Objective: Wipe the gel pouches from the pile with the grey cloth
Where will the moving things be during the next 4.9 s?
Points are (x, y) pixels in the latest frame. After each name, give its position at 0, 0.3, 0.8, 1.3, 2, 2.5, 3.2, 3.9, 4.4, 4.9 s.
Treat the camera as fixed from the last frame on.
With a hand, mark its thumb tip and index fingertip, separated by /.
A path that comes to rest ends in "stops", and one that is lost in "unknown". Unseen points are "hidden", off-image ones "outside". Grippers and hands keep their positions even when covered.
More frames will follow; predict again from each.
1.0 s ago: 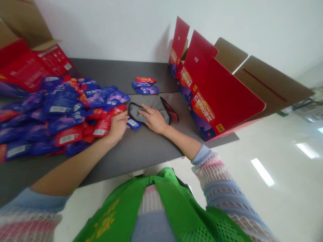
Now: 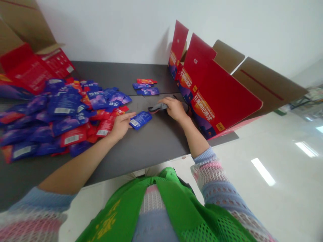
grey cloth with black trim: (167, 105) (148, 113) (158, 112) (169, 103) (157, 110) (164, 111) (149, 117) (154, 112) (155, 113) (160, 109)
blue gel pouch: (141, 120) (139, 125) (136, 123) (141, 118) (140, 124) (140, 122) (139, 123) (138, 123) (134, 125) (138, 120)
left hand: (132, 119)/(136, 114) (135, 117)/(137, 115) (137, 121)/(139, 114) (136, 122)/(134, 111) (142, 123)/(139, 113) (138, 122)/(138, 113) (138, 120)/(137, 114) (136, 119)/(137, 116) (133, 118)/(132, 109) (132, 118)/(121, 107)
right hand: (167, 106)/(157, 103) (153, 118)/(139, 114) (150, 119)/(139, 121) (165, 107)/(155, 104) (150, 120)/(140, 114) (154, 118)/(147, 110) (141, 134)/(137, 135) (143, 118)/(140, 114) (139, 128)/(134, 118) (146, 117)/(143, 111)

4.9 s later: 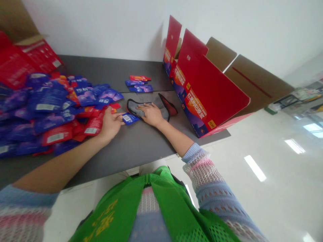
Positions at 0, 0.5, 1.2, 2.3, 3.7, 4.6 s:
grey cloth with black trim: (153, 107) (158, 105) (146, 111) (150, 113) (155, 108) (146, 113)
blue gel pouch: (131, 118) (134, 120) hidden (128, 126) (135, 126) hidden
left hand: (124, 116)/(112, 104) (131, 124)/(127, 118) (134, 126)/(130, 131) (131, 134)/(132, 134) (133, 134)/(133, 137) (136, 133)/(135, 135)
right hand: (139, 115)/(136, 109) (142, 108)/(142, 106) (132, 126)/(128, 120) (133, 125)/(130, 114) (136, 117)/(137, 107) (132, 119)/(141, 125)

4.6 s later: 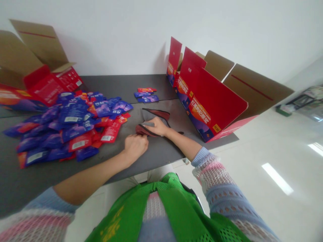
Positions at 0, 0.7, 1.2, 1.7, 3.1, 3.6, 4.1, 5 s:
grey cloth with black trim: (153, 120) (164, 116) (153, 119) (156, 119) (153, 120) (164, 115) stops
blue gel pouch: hidden (144, 132) hidden hidden hidden (146, 131) (137, 129) hidden
left hand: (145, 139)/(143, 141) (145, 139)/(143, 141) (145, 138)/(144, 141) (147, 137)/(146, 139) (144, 138)/(145, 137) (144, 137)/(143, 138) (128, 136)/(133, 131) (64, 107)/(62, 112)
right hand: (141, 126)/(149, 131) (148, 121)/(149, 119) (148, 135)/(137, 133) (148, 130)/(145, 127) (144, 134)/(138, 132) (149, 125)/(149, 121) (149, 119)/(150, 120) (150, 119)/(150, 117)

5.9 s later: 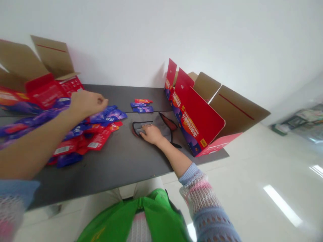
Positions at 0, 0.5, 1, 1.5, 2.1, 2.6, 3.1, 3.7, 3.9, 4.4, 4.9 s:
grey cloth with black trim: (155, 126) (155, 127) (165, 108) (157, 122) (156, 123) (146, 128) (156, 124) (141, 130) (144, 127) (160, 125) (142, 130)
blue gel pouch: (143, 110) (148, 109) (143, 120) (136, 136) (136, 135) (131, 141) (132, 137) (131, 140) (130, 141) (132, 136) (131, 136)
left hand: (106, 100)/(100, 100) (145, 114)/(148, 107) unknown
right hand: (140, 133)/(140, 130) (136, 145)/(137, 129) (165, 108)/(166, 105) (145, 124)/(145, 119) (146, 124)/(144, 119) (132, 139)/(128, 133) (139, 130)/(139, 124) (129, 145)/(124, 141) (131, 139)/(127, 134) (142, 127)/(143, 122) (130, 141)/(125, 136)

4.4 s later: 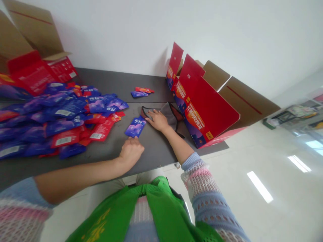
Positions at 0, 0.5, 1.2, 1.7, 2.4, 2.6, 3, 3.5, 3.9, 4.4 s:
grey cloth with black trim: (163, 116) (146, 122) (156, 116) (148, 119) (156, 114) (162, 112) (152, 116) (145, 122) (164, 115) (140, 124)
right hand: (145, 119)/(146, 114) (135, 132)/(129, 128) (141, 121)/(139, 116) (139, 125)/(134, 120) (144, 119)/(143, 114) (149, 116)/(148, 111) (140, 126)/(137, 120) (140, 135)/(133, 133) (152, 119)/(149, 113) (133, 137)/(123, 132)

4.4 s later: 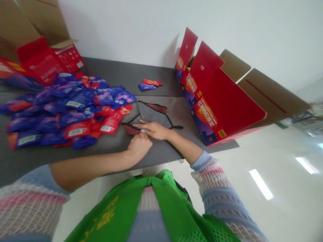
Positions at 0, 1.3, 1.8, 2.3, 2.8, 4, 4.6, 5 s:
grey cloth with black trim: (149, 119) (154, 114) (169, 109) (153, 116) (163, 111) (154, 116) (166, 111) (151, 118)
right hand: (141, 131)/(132, 126) (145, 123)/(140, 117) (157, 111)/(154, 107) (143, 127)/(138, 122) (150, 118)/(145, 112) (143, 133)/(135, 123) (155, 113)/(151, 107) (143, 126)/(134, 121)

